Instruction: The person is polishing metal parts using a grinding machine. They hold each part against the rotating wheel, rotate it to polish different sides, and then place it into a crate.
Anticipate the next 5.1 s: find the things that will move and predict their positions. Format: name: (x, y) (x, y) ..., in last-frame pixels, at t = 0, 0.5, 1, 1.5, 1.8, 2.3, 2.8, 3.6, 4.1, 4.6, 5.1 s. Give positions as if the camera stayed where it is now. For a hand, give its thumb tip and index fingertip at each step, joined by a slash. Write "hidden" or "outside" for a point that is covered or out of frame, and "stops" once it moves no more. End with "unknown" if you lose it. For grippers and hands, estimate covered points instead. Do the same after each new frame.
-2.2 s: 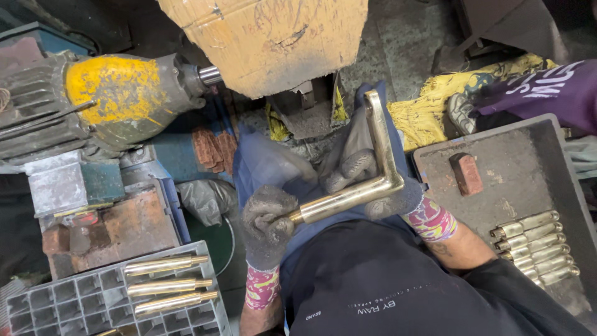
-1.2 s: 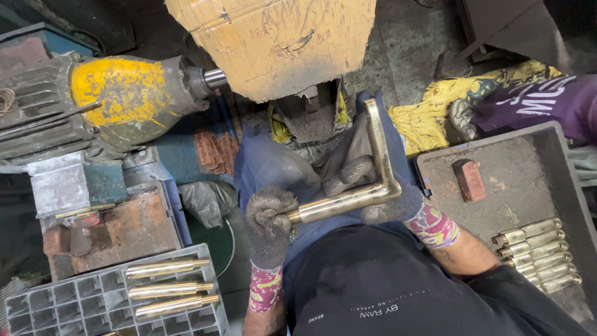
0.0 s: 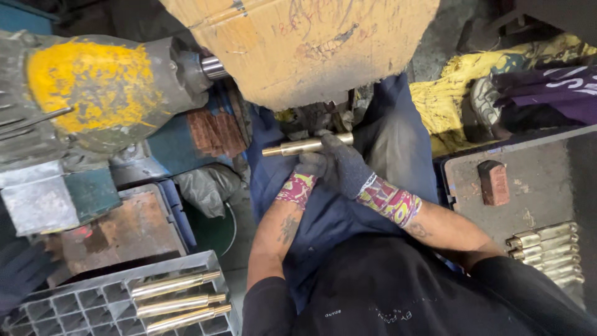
L-shaped brass lever handle: (308, 145) (305, 136) (364, 218) (404, 259) (408, 255) (429, 272) (373, 223) (356, 128) (364, 223) (348, 264) outside
left hand: (327, 112)/(334, 116) (325, 116)/(332, 118) (346, 153)/(362, 147) (394, 200)/(420, 180) (405, 194)/(435, 175) (383, 188)/(414, 171) (333, 164)/(362, 160) (350, 132)/(344, 114) (320, 176)/(353, 166) (369, 313)/(356, 267) outside
right hand: (327, 134)/(307, 141) (321, 125)/(309, 134) (374, 247)/(352, 227) (397, 244)/(383, 212) (400, 259)/(406, 202) (444, 311)/(400, 253) (402, 253)/(393, 220) (367, 145)/(364, 131) (407, 237)/(402, 213) (397, 264)/(374, 241) (328, 268)/(300, 240)

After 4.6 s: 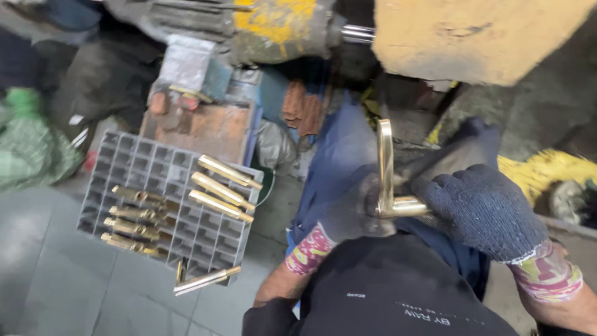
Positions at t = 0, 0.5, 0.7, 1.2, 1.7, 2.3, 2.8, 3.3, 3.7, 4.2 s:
L-shaped brass lever handle: (387, 191) (230, 213) (197, 248) (220, 228) (217, 222) stops
L-shaped brass lever handle: (203, 281) (203, 281) (203, 281) (203, 281) (203, 281) (215, 277) (160, 237) (379, 131) (439, 180) (430, 185)
left hand: (391, 222)/(398, 184) (229, 209)/(227, 197) (175, 242)/(175, 241) (200, 218)/(203, 223) (152, 295)/(157, 300) (181, 274)/(181, 276) (160, 250)/(141, 247) (373, 177)/(350, 145) (430, 225)/(425, 165) (434, 234)/(433, 178)
right hand: (427, 217)/(417, 188) (370, 185)/(364, 146) (405, 147)/(406, 134) (453, 139)/(453, 134) (454, 140)/(455, 132) (454, 138)/(455, 132) (448, 143)/(449, 133) (395, 184)/(396, 152) (444, 177)/(458, 155) (423, 198)/(425, 182)

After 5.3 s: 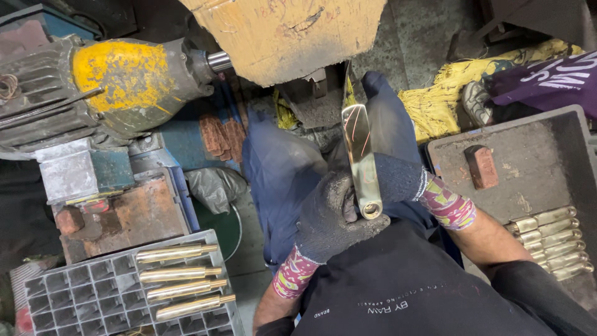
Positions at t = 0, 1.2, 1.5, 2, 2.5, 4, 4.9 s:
L-shaped brass lever handle: (362, 162) (349, 162) (331, 186) (329, 193) (344, 196) (353, 130) (396, 195)
left hand: (385, 223)/(358, 174) (377, 226)/(348, 171) (344, 217)/(333, 170) (337, 216)/(333, 168) (337, 210)/(319, 169) (294, 181)/(287, 171) (322, 183)/(319, 172)
right hand: (366, 111)/(370, 82) (369, 195)/(353, 172) (388, 190)/(375, 161) (395, 206)/(384, 169) (403, 194)/(390, 164) (435, 204)/(409, 145) (437, 113)/(392, 116)

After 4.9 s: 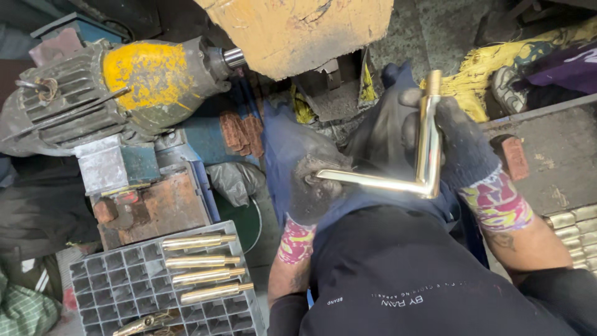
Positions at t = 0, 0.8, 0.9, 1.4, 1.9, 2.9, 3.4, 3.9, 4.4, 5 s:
L-shaped brass lever handle: (410, 186) (371, 166) (374, 169) (375, 172) (374, 174) (347, 95) (351, 96) (340, 97) (350, 163) (365, 189)
left hand: (335, 175)/(333, 164) (344, 186)/(329, 168) (342, 192)/(333, 170) (317, 170)/(321, 152) (322, 172)/(322, 160) (323, 105)/(322, 90) (324, 111)/(322, 100) (302, 104)/(298, 95) (303, 173)/(297, 166) (322, 204)/(318, 189)
right hand: (453, 100)/(407, 105) (396, 162)/(398, 134) (398, 164)/(398, 136) (404, 162)/(402, 135) (399, 167)/(393, 135) (353, 105)/(363, 86) (352, 108)/(358, 93) (339, 110)/(346, 94) (362, 165)/(356, 135) (385, 183)/(377, 151)

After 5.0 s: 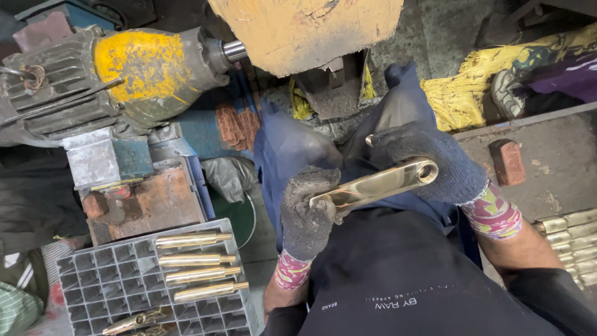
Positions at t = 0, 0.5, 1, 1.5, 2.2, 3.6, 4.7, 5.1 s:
L-shaped brass lever handle: (375, 186) (373, 176) (365, 163) (348, 122) (341, 101) (354, 156) (338, 103) (339, 107)
reddish-brown polishing compound bar: (507, 162) (507, 162) (507, 162) (513, 158) (371, 104) (517, 159) (508, 174) (508, 174)
left hand: (329, 201)/(325, 185) (332, 181)/(330, 171) (327, 171)/(325, 163) (316, 128)/(322, 125) (319, 116)/(320, 99) (330, 173)/(322, 158) (315, 118)/(309, 102) (307, 124)/(305, 111)
right hand: (395, 181)/(388, 148) (394, 174)/(391, 143) (486, 149)/(519, 130) (496, 168)/(515, 171) (371, 123)/(377, 101) (499, 155)/(531, 143) (345, 98)/(346, 91) (345, 100)/(347, 93)

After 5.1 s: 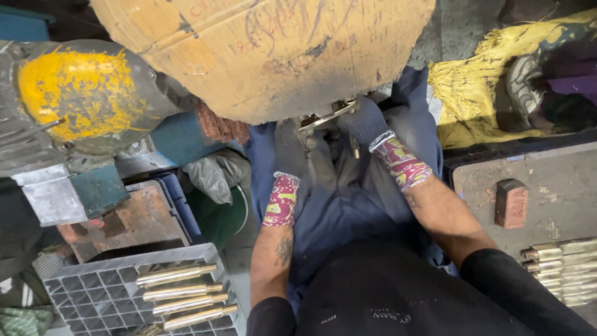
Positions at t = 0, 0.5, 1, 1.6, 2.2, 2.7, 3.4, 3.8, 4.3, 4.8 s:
L-shaped brass lever handle: (331, 117) (337, 113) (357, 224) (371, 294) (333, 138) (346, 113) (324, 139) (355, 285) (385, 321) (382, 313)
left hand: (296, 131)/(293, 116) (303, 121)/(298, 108) (315, 224)/(305, 220) (316, 313)/(314, 283) (296, 148)/(295, 127) (322, 118)/(325, 108) (283, 121)/(299, 121) (307, 265)/(326, 251) (358, 304)/(366, 285) (351, 304)/(362, 282)
right hand: (338, 115)/(341, 104) (344, 113)/(350, 101) (368, 228)/(374, 196) (392, 280)/(390, 250) (340, 143)/(344, 123) (349, 123)/(356, 110) (323, 155)/(335, 147) (351, 283)/(358, 248) (378, 335)/(379, 287) (380, 323)/(385, 274)

